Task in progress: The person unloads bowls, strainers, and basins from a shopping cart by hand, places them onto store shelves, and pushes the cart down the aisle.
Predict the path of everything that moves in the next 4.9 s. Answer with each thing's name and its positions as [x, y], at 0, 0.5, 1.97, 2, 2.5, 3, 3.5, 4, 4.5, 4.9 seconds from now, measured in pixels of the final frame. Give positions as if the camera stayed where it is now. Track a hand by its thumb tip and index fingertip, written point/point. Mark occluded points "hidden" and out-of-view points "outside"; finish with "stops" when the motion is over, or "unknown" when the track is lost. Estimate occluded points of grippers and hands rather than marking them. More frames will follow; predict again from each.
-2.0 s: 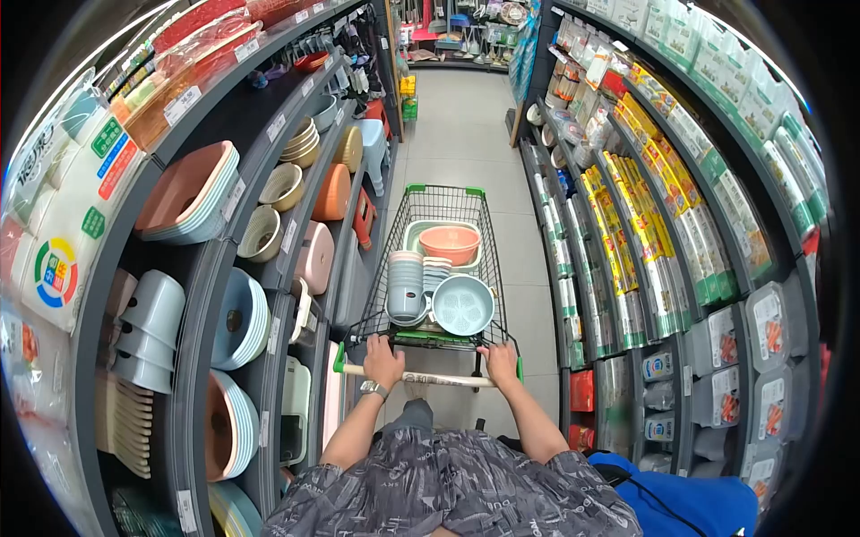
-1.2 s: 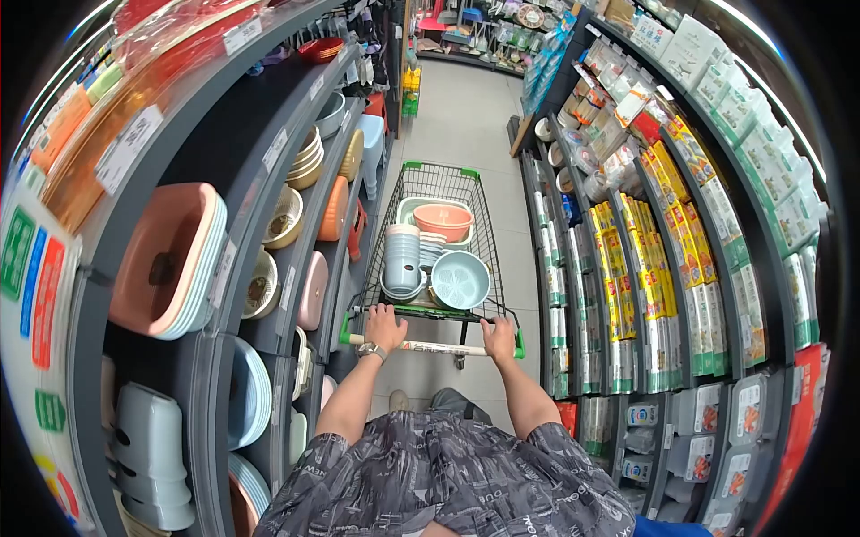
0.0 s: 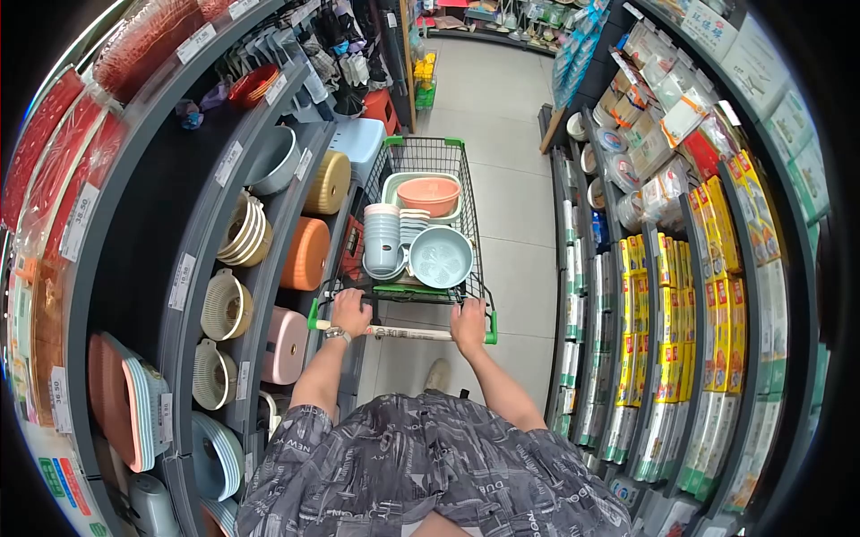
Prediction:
wire shopping cart with green trim: [415, 231] [418, 216] [402, 197] [402, 196] [424, 156] stops
light blue round colander: [441, 256] [441, 256] [441, 256] [441, 256] [441, 256] [438, 257] [425, 244] [394, 200] [338, 160] [316, 147]
left hand: [366, 305]/[362, 293] [365, 293]/[361, 280] [371, 264]/[367, 257] [371, 264]/[366, 257] [401, 253]/[395, 254] [421, 253]/[412, 253] [400, 229]/[395, 233] [362, 204]/[360, 208] [335, 178]/[308, 177] [330, 170]/[294, 170]
right hand: [456, 306]/[465, 305] [453, 295]/[461, 293] [462, 263]/[468, 271] [462, 263]/[468, 270] [461, 257]/[467, 262] [456, 262]/[462, 263] [450, 239]/[456, 237] [428, 171]/[430, 168] [379, 120]/[376, 113] [355, 109]/[347, 108]

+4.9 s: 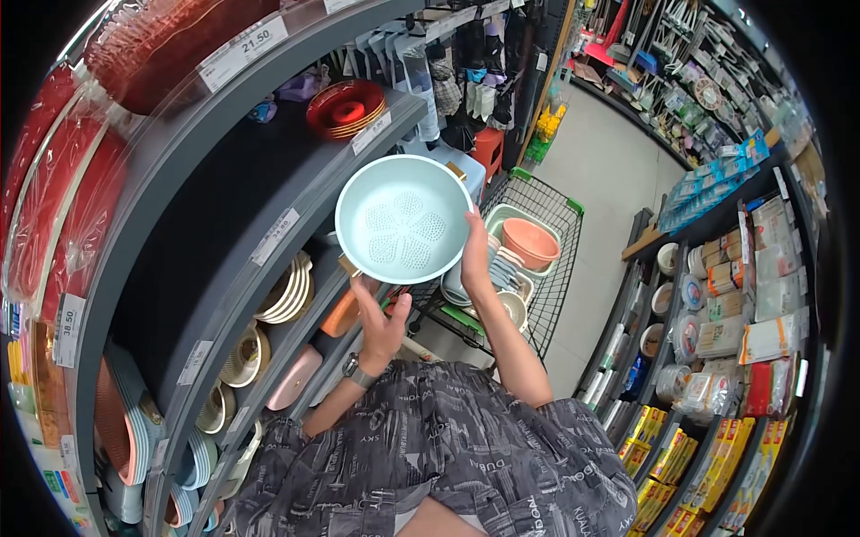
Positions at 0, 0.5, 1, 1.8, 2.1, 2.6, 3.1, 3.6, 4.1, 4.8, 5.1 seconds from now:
light blue round colander: [404, 219] [417, 214] [388, 203] [357, 198] [356, 205] stops
small cream strainer bowl: [511, 311] [511, 311] [511, 311] [511, 311] [511, 311] [511, 311] [511, 311] [516, 308] [486, 367] stops
left hand: [407, 294]/[366, 266] [426, 303]/[380, 267] [404, 280]/[351, 253] [350, 227]/[326, 218] [347, 227]/[326, 221] [359, 226]/[331, 220] [360, 247]/[326, 235] [442, 319]/[438, 313] [457, 311]/[443, 308] [453, 317]/[438, 309] [456, 322]/[436, 310]
right hand: [470, 213]/[461, 197] [487, 206]/[475, 194] [454, 179]/[432, 180] [396, 143]/[373, 152] [382, 149]/[366, 162] [394, 152]/[383, 154] [395, 166]/[391, 160] [524, 320]/[522, 323] [530, 361]/[529, 361] [512, 358]/[516, 368] [509, 357]/[513, 373]

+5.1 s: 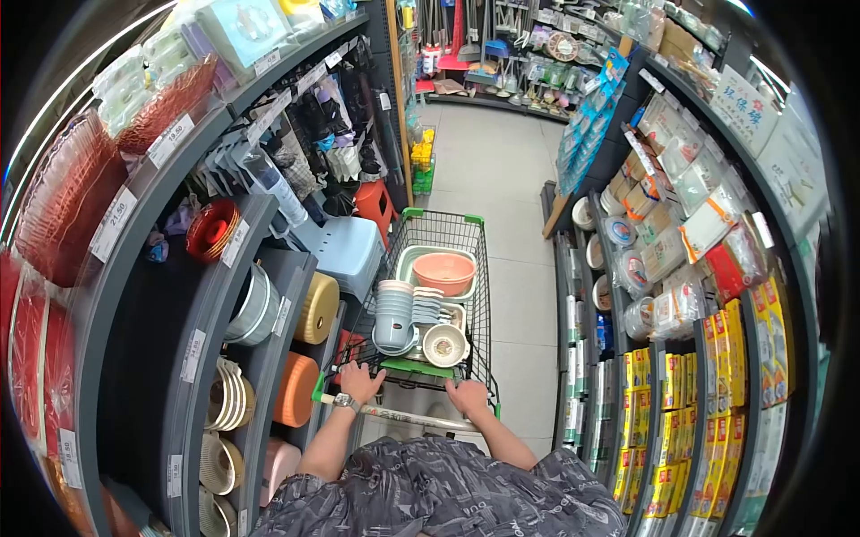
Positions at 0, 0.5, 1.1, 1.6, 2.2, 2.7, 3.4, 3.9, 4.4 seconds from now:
wire shopping cart with green trim: [429, 309] [420, 329] [410, 361] [410, 381] [419, 380] [422, 382] [436, 386] [442, 389] [433, 395]
left hand: [383, 372]/[363, 370] [385, 388]/[362, 386] [377, 430]/[358, 412] [365, 458]/[363, 440] [372, 452]/[382, 431] [374, 451]/[387, 439] [379, 455]/[390, 446] stops
right hand: [446, 382]/[462, 394] [447, 396]/[462, 402] [438, 433]/[451, 431] [421, 472]/[432, 458] [425, 464]/[436, 461] [433, 468]/[441, 466] [444, 468]/[448, 462] stops

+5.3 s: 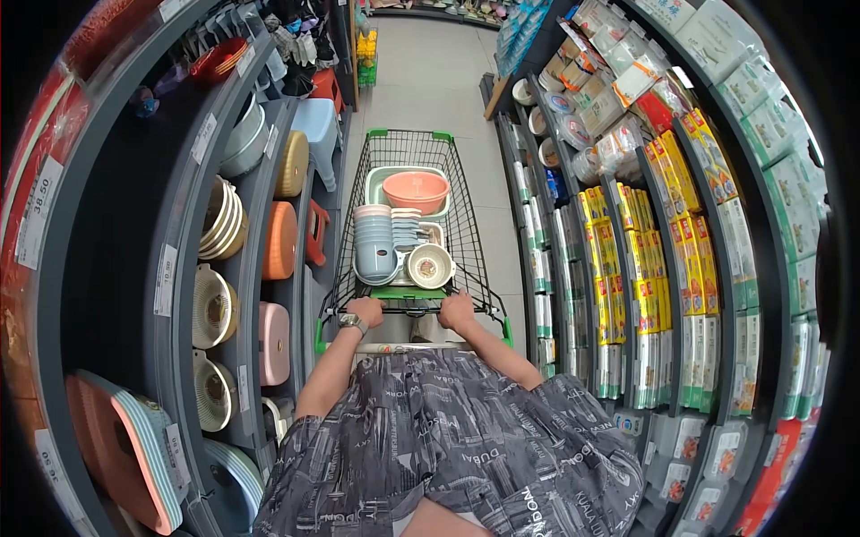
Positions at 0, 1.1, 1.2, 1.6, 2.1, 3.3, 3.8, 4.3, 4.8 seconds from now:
wire shopping cart with green trim: [407, 230] [406, 264] [405, 264] [410, 262] [416, 267] [416, 271] [409, 280] [406, 289] [405, 294]
left hand: [376, 313]/[384, 307] [373, 357]/[379, 350] [373, 356]/[379, 348] [374, 354]/[379, 345] [368, 362]/[378, 348] [385, 367]/[385, 359] [393, 368]/[384, 364] [385, 374]/[383, 366] [363, 383]/[363, 368]
right hand: [443, 310]/[448, 310] [440, 359]/[443, 355] [440, 358]/[442, 354] [434, 355]/[441, 350] [430, 365]/[440, 357] [430, 364]/[435, 355] [433, 367]/[442, 363] [439, 374]/[444, 366] [452, 381]/[454, 365]

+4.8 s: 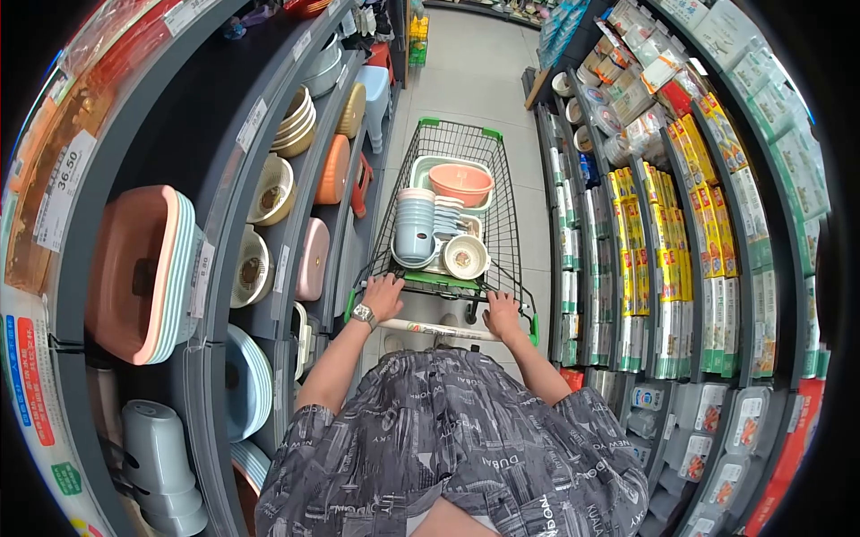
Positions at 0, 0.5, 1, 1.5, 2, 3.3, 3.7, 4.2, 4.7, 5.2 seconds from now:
wire shopping cart with green trim: [449, 220] [450, 229] [443, 238] [445, 242] [442, 244] [444, 229] [450, 216] stops
small cream strainer bowl: [465, 256] [465, 256] [465, 256] [465, 256] [465, 256] [465, 256] [465, 256] [457, 274] stops
left hand: [398, 301]/[400, 285] [400, 312]/[400, 297] [400, 321]/[393, 315] [403, 323]/[394, 318] [398, 324]/[393, 321] [402, 328]/[392, 312] [433, 282]/[424, 280] [438, 291]/[427, 287] [439, 290]/[435, 284] [448, 284]/[442, 282]
right hand: [485, 313]/[489, 297] [481, 319]/[487, 307] [474, 330]/[486, 326] [478, 332]/[487, 330] [475, 334]/[484, 331] [464, 339]/[480, 319] [465, 292]/[469, 296] [470, 292]/[473, 297] stops

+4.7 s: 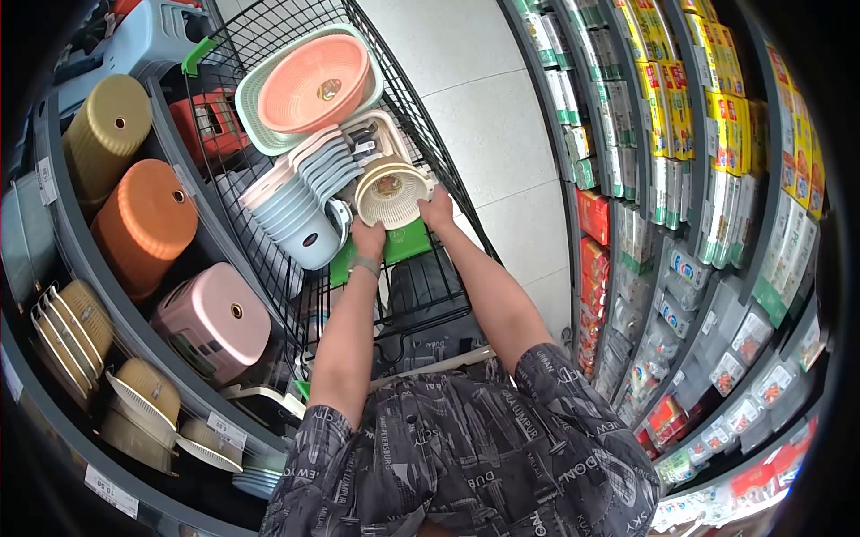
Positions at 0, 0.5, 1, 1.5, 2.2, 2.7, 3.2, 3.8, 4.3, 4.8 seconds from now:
wire shopping cart with green trim: [343, 150] [343, 150] [343, 150] [343, 150] [343, 150] [343, 150] [343, 150] [343, 150] [256, 108] [257, 99]
small cream strainer bowl: [392, 193] [397, 189] [399, 186] [374, 186] [216, 308] [163, 430] [147, 429] [143, 411] stops
left hand: [380, 221]/[372, 212] [385, 215]/[378, 211] [381, 217]/[368, 211] [369, 225]/[358, 225] [246, 357]/[232, 344] [201, 461]/[190, 447] [169, 459]/[176, 442] [205, 409]/[193, 399] [209, 308]/[198, 304] [230, 288]/[212, 299]
right hand: [418, 199]/[428, 193] [422, 196]/[433, 190] [430, 197]/[433, 187] [410, 186]/[421, 186] [247, 311]/[241, 279] [173, 442]/[144, 414] [139, 457]/[127, 438] [175, 347]/[173, 333] [424, 159]/[432, 144] [426, 148]/[436, 152]

